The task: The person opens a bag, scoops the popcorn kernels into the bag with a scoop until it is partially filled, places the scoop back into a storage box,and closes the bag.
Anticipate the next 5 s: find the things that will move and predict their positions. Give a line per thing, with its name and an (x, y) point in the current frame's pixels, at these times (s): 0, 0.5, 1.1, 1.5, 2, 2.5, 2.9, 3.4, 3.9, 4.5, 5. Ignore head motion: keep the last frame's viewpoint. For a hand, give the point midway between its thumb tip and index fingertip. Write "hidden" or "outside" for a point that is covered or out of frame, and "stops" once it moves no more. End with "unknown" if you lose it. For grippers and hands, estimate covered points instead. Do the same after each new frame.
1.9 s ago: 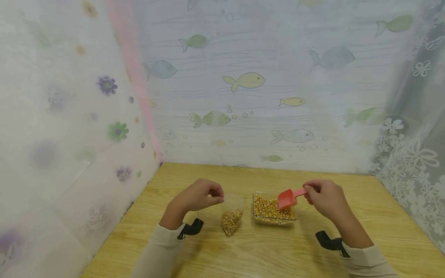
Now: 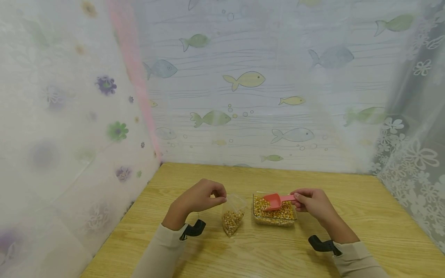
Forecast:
pink plastic scoop: (275, 202) (275, 203) (272, 202) (275, 201) (275, 198) (274, 194) (269, 192) (262, 192) (255, 194) (249, 198) (252, 201)
right hand: (291, 194) (291, 196) (289, 195) (292, 193) (294, 191) (293, 189) (289, 186) (283, 186) (276, 188) (269, 192) (269, 191)

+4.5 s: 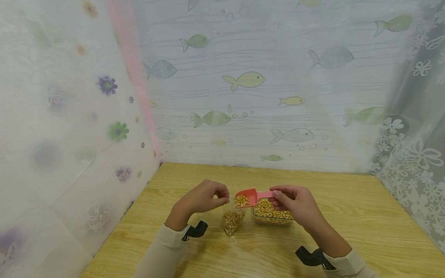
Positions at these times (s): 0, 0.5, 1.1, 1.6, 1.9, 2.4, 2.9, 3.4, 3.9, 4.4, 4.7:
pink plastic scoop: (249, 198) (252, 201) (252, 196) (254, 193) (257, 193) (265, 192) (274, 199) (283, 205) (290, 202) (292, 203) (286, 206)
right hand: (269, 192) (269, 191) (266, 187) (271, 184) (277, 183) (288, 184) (294, 191) (302, 194) (308, 191) (307, 192) (302, 195)

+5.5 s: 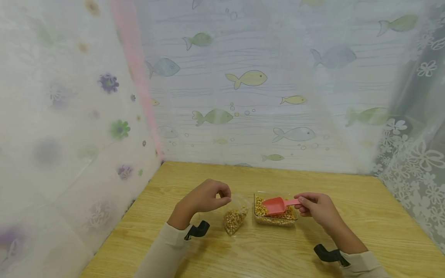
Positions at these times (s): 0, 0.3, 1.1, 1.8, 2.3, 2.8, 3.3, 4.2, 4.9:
pink plastic scoop: (277, 205) (274, 206) (269, 205) (270, 205) (277, 205) (282, 209) (282, 206) (266, 202) (255, 205)
clear plastic bag of kernels: (235, 215) (235, 216) (235, 216) (234, 215) (235, 215) (239, 224) stops
clear storage box of kernels: (275, 210) (275, 210) (272, 210) (271, 209) (278, 212) (286, 219) stops
left hand: (229, 200) (229, 200) (228, 200) (228, 199) (228, 200) (232, 209) stops
right hand: (295, 197) (291, 198) (288, 198) (288, 199) (295, 199) (301, 202) (301, 201) (285, 194) (277, 195)

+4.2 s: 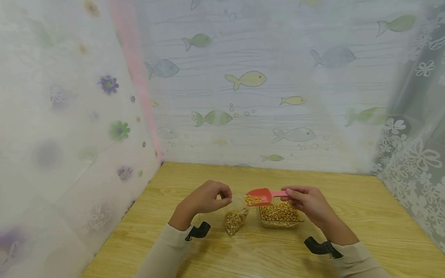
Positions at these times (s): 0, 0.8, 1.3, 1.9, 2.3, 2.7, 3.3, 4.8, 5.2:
pink plastic scoop: (262, 197) (252, 199) (250, 199) (252, 198) (255, 194) (251, 195) (254, 190) (287, 205) (298, 202)
left hand: (230, 202) (231, 202) (234, 203) (236, 200) (237, 197) (232, 198) (226, 199) stops
right hand: (281, 190) (273, 190) (269, 190) (268, 189) (269, 185) (267, 189) (273, 185) (302, 189) (311, 186)

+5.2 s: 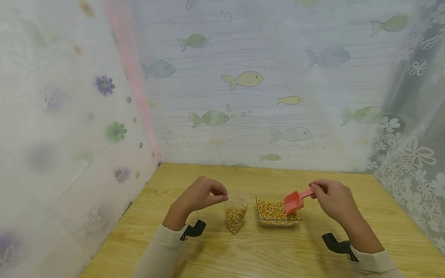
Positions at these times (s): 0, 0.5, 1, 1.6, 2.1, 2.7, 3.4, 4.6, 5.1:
pink plastic scoop: (295, 201) (294, 203) (289, 204) (283, 204) (278, 205) (275, 204) (277, 201) (269, 189) (259, 188)
right hand: (307, 185) (304, 188) (303, 191) (299, 194) (293, 195) (291, 195) (295, 194) (288, 182) (278, 177)

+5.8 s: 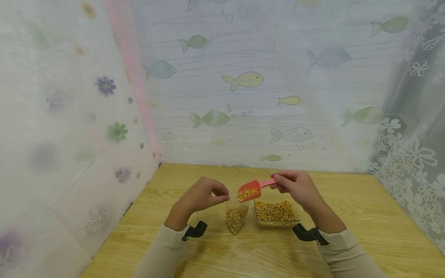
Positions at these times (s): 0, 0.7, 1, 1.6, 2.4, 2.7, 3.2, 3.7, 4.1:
pink plastic scoop: (252, 190) (249, 190) (249, 189) (257, 185) (271, 202) (273, 204) (284, 205) (277, 208) (274, 207)
left hand: (227, 199) (227, 199) (227, 199) (226, 199) (215, 199) (216, 199) (219, 199) stops
right hand: (271, 177) (264, 175) (263, 175) (278, 174) (289, 191) (291, 193) (300, 190) (293, 196) (290, 196)

